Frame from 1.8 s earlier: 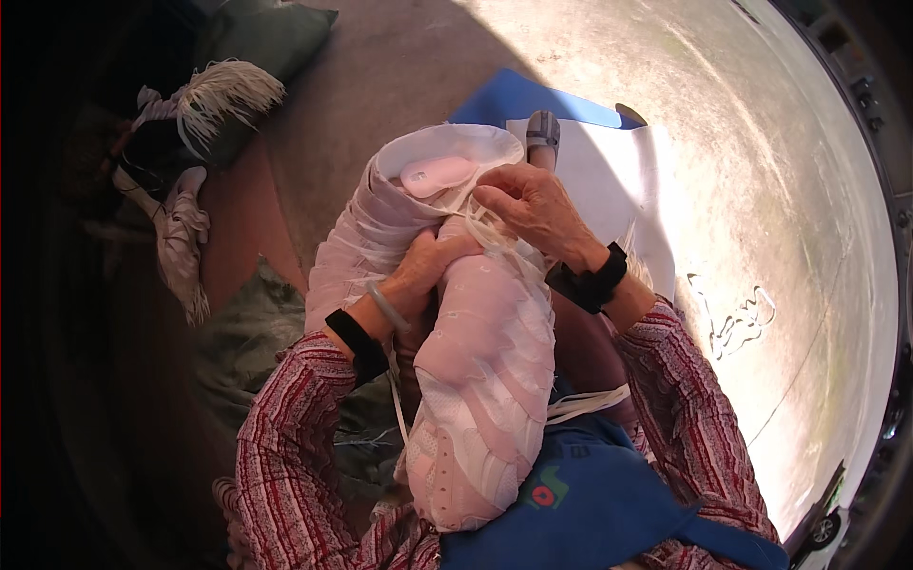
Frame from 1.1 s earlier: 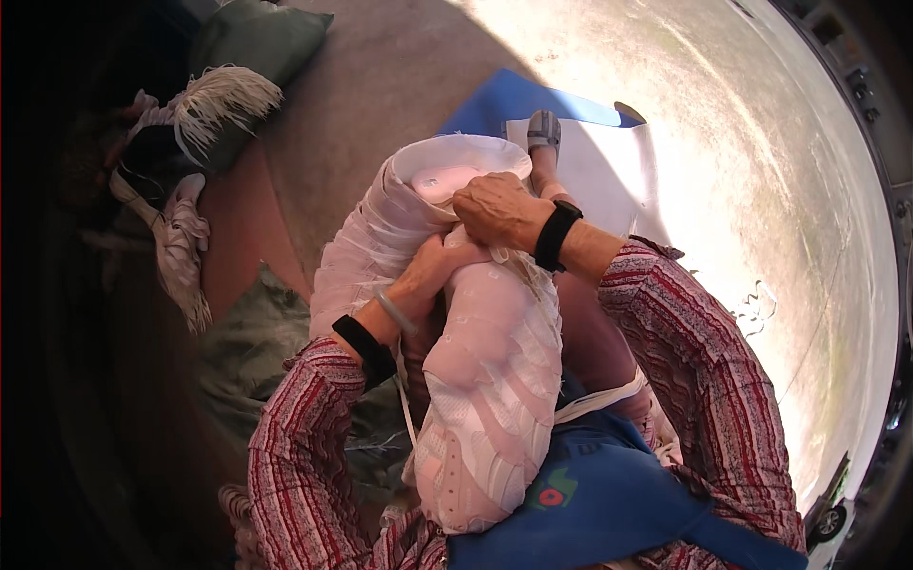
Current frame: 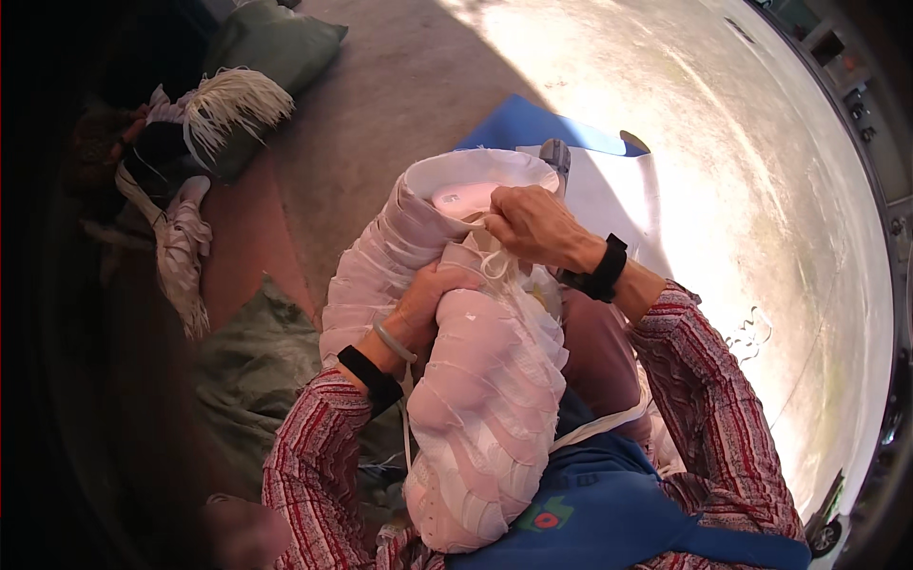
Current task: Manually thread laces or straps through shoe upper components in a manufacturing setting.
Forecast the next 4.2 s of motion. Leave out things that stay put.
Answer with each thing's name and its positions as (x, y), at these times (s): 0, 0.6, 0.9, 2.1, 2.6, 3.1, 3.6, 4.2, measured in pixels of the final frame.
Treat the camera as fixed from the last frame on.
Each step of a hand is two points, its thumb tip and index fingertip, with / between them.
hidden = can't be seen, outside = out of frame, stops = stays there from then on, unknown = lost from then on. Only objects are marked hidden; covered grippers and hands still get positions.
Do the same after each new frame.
stack of pink and white shoe uppers: (485, 402) (478, 392) (481, 391) (476, 390) (480, 393) (433, 402) (419, 387) (419, 378)
bundle of pale pink shoe uppers: (388, 254) (383, 254) (377, 256) (378, 250) (377, 247) (441, 200) hidden hidden
white tie strap: (494, 256) (499, 242) (507, 235) (490, 236) (501, 248) (499, 248) hidden hidden
left hand: (476, 276)/(486, 267) (445, 278)/(457, 271) (453, 271)/(472, 249) (441, 263)/(455, 238) (452, 271)/(469, 239) (315, 320)/(316, 314) (413, 221)/(396, 207) (316, 432)/(331, 409)
right hand: (493, 219)/(511, 223) (495, 210)/(496, 222) (482, 216)/(475, 227) (473, 215)/(464, 225) (475, 218)/(466, 228) (482, 223)/(480, 233) (468, 283)/(448, 253) (532, 252)/(501, 243)

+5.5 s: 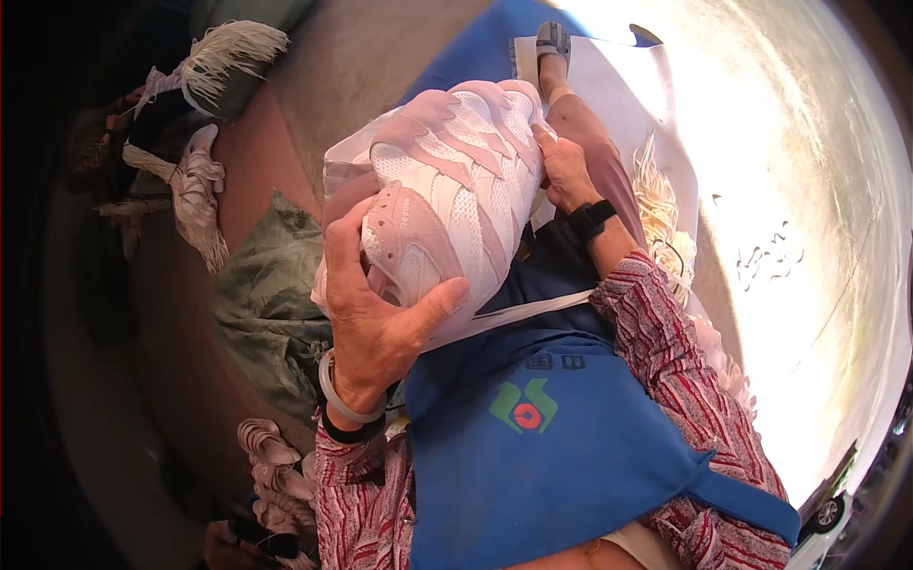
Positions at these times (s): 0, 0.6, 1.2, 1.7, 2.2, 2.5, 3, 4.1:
stack of pink and white shoe uppers: (454, 192) (427, 211) (430, 222) (465, 221) (480, 214) (483, 212) (476, 210) (499, 217)
left hand: (466, 288)/(387, 197) (455, 305)/(393, 226) (395, 257)/(385, 269) (435, 265)/(413, 230) (439, 246)/(423, 212) (442, 265)/(433, 238) (457, 259)/(457, 253) (498, 314)/(481, 239)
right hand: (533, 128)/(525, 138) (432, 275)/(410, 213) (435, 224)/(420, 202) (512, 192)/(497, 173) (512, 259)/(511, 213) (508, 285)/(504, 221) (493, 286)/(470, 227) (550, 266)/(548, 211)

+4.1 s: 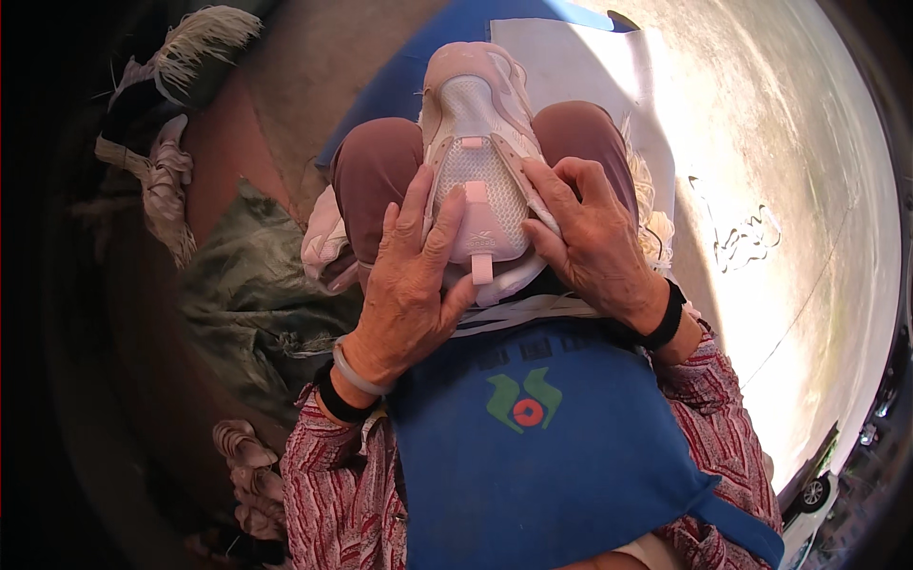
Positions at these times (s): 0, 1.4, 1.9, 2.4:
stack of pink and white shoe uppers: (478, 168) (474, 165) (488, 161) (485, 144)
left hand: (479, 277)/(460, 189) (495, 273)/(478, 185) (489, 236)/(494, 162) (532, 232)/(544, 170)
right hand: (534, 221)/(531, 161) (542, 215)/(542, 156) (560, 189)/(552, 155) (567, 177)/(558, 148)

